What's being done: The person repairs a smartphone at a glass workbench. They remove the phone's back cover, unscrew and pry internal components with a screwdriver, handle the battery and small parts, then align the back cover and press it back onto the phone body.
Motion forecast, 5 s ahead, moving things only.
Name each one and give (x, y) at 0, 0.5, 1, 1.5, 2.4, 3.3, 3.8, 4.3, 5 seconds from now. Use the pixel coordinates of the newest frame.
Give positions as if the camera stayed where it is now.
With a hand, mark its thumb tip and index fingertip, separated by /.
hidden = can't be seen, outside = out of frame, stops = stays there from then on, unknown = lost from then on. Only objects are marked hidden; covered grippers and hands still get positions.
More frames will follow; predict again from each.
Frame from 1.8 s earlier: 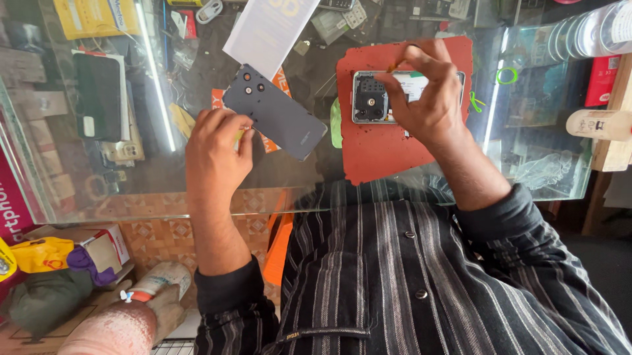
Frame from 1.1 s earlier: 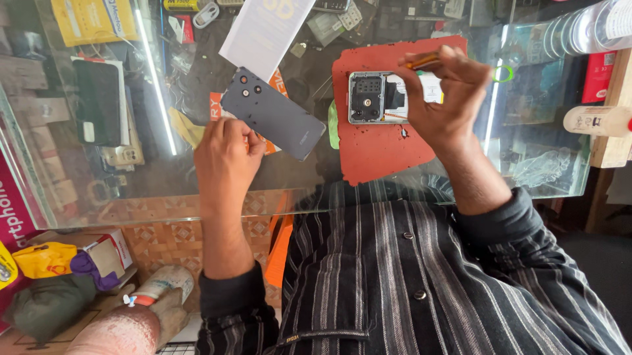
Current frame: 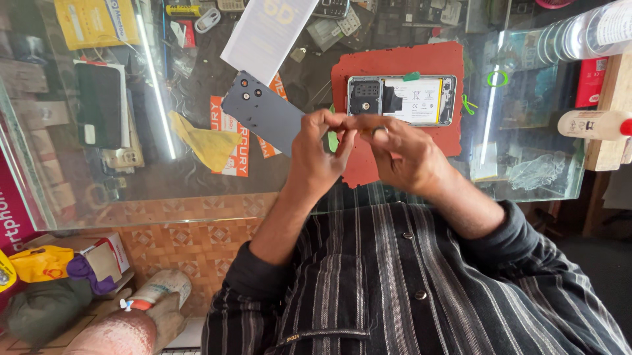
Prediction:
orange precision screwdriver: (369, 129) (367, 87) (369, 92) (366, 93) (368, 86) (366, 84) (372, 86) (398, 98) (393, 127)
left hand: (356, 128)/(333, 114) (339, 108)/(335, 87) (268, 115)/(263, 96) (256, 133)/(250, 129) (249, 125)/(244, 121) (252, 123)/(247, 122) (250, 120)/(249, 113) (255, 118)/(252, 117) (321, 130)/(297, 119)
right hand: (373, 133)/(373, 122) (370, 96)/(379, 80) (355, 97)/(375, 76) (351, 103)/(374, 81) (363, 93)/(380, 75) (360, 92)/(378, 73) (365, 94)/(386, 77) (384, 102)/(416, 85) (382, 133)/(433, 121)

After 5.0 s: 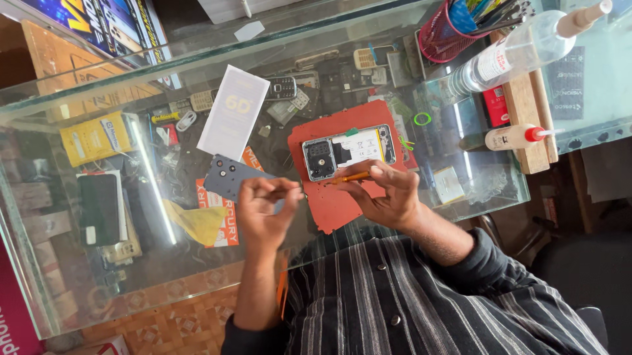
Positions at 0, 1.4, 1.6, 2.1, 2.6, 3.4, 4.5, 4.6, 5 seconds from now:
orange precision screwdriver: (350, 177) (350, 180) (333, 158) (322, 133) (319, 133) (319, 137) (332, 133) (346, 143) (351, 164)
left hand: (295, 192)/(272, 186) (330, 183)/(301, 182) (325, 166)/(297, 159) (308, 154)/(293, 141) (308, 156)/(292, 144) (234, 192)/(231, 191) (297, 183)/(281, 180) (310, 179)/(286, 178) (326, 176)/(296, 175)
right hand: (345, 184)/(376, 166) (345, 185)/(364, 177) (336, 162)/(342, 152) (326, 138)/(328, 123) (320, 138)/(327, 125) (308, 148)/(320, 128) (323, 141)/(341, 118) (335, 155)/(361, 130) (339, 173)/(370, 152)

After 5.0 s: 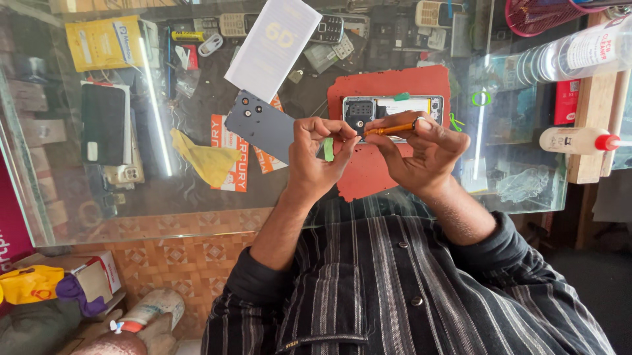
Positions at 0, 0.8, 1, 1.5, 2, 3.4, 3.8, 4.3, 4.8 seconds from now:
orange precision screwdriver: (393, 129) (370, 89) (368, 91) (367, 90) (367, 92) (376, 82) (385, 131) (392, 131) (446, 123)
left hand: (355, 137)/(325, 130) (342, 111)/(338, 90) (343, 111)/(339, 92) (368, 153)/(342, 90) (363, 149)/(344, 89) (356, 151)/(342, 87) (353, 144)/(336, 86) (356, 146)/(340, 86) (253, 132)/(206, 114)
right hand: (373, 137)/(422, 121) (371, 93)/(383, 76) (371, 94)/(380, 79) (353, 94)/(372, 72) (346, 95)/(362, 75) (362, 87)/(387, 69) (383, 137)/(400, 124) (394, 135)/(413, 122) (438, 126)/(482, 113)

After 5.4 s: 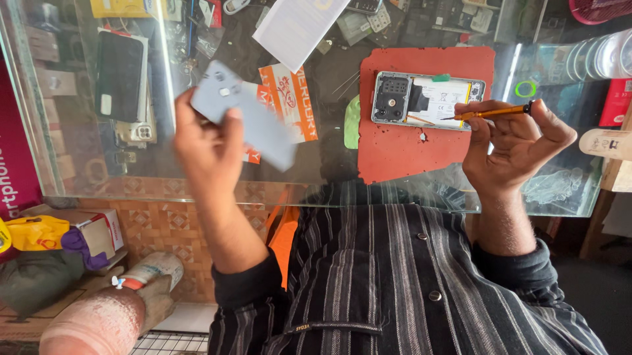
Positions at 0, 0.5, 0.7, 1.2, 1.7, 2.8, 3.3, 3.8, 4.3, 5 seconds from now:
opened smartphone: (428, 102) (428, 102) (428, 102) (428, 102) (426, 102) (433, 62) (405, 74) (402, 84) (400, 75) (397, 76)
orange precision screwdriver: (489, 112) (494, 115) (556, 103) (564, 101) (548, 95) stops
dark gray phone back cover: (243, 115) (253, 124) (244, 127) (254, 123) stops
left hand: (237, 115)/(215, 99) (244, 100)/(231, 113) (230, 103)/(219, 111) (309, 110)/(281, 78) (377, 127)/(380, 88) (401, 42)/(387, 48) (344, 39)/(423, 30) (354, 44)/(416, 42) (349, 51)/(420, 44) (342, 56)/(421, 61)
right hand: (478, 116)/(529, 104) (480, 120)/(535, 107) (538, 112)/(602, 91) (565, 121)/(593, 84) (457, 128)/(463, 95) (455, 77)/(449, 54) (425, 102)/(416, 77) (441, 77)/(451, 65) (421, 121)/(409, 112) (417, 116)/(408, 111)

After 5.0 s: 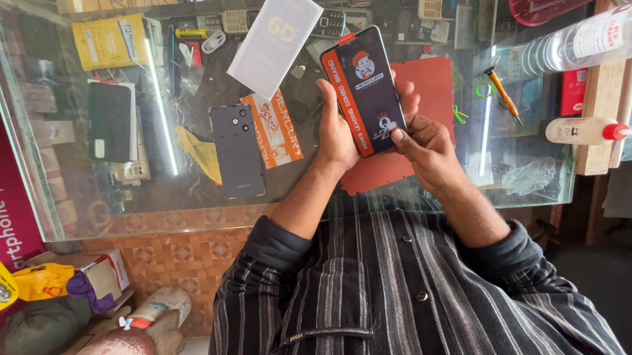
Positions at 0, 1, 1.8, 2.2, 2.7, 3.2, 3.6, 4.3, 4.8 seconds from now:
opened smartphone: (365, 93) (361, 95) (384, 117) (385, 119) (374, 110) (377, 110) (379, 110) (374, 111) (372, 109)
left hand: (314, 79)/(388, 75) (310, 88)/(385, 79) (342, 99)/(384, 88) (346, 99)/(402, 97) (334, 92)/(374, 82) (336, 94)/(377, 84) (339, 92)/(382, 85) (325, 89)/(400, 97) (322, 93)/(398, 91)
right hand: (392, 127)/(383, 123) (399, 123)/(391, 117) (412, 115)/(420, 71) (407, 118)/(415, 71) (410, 153)/(410, 118) (400, 151)/(390, 120) (399, 147)/(386, 111) (414, 141)/(410, 109) (408, 142)/(420, 98)

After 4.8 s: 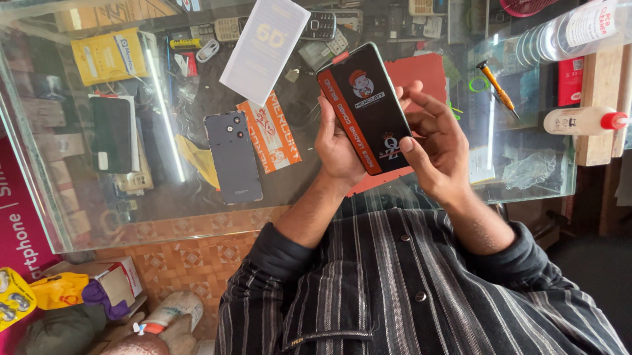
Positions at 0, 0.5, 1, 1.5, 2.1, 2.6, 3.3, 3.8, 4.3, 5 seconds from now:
opened smartphone: (366, 108) (370, 123) (381, 116) stops
left hand: (315, 95)/(392, 89) (260, 105)/(319, 71) (375, 146)/(374, 116) (375, 147)/(373, 115) (376, 149)/(372, 119) (374, 145)/(372, 110) (367, 135)/(373, 114) (370, 139)/(379, 120) (377, 142)/(383, 130) (378, 142)/(379, 134)
right hand: (405, 140)/(414, 94) (407, 132)/(400, 116) (416, 146)/(415, 105) (414, 130)/(415, 110) (412, 129)/(411, 116) (414, 136)/(417, 119) (400, 144)/(397, 133) (395, 137)/(397, 128) (398, 136)/(399, 128) (401, 143)/(399, 138)

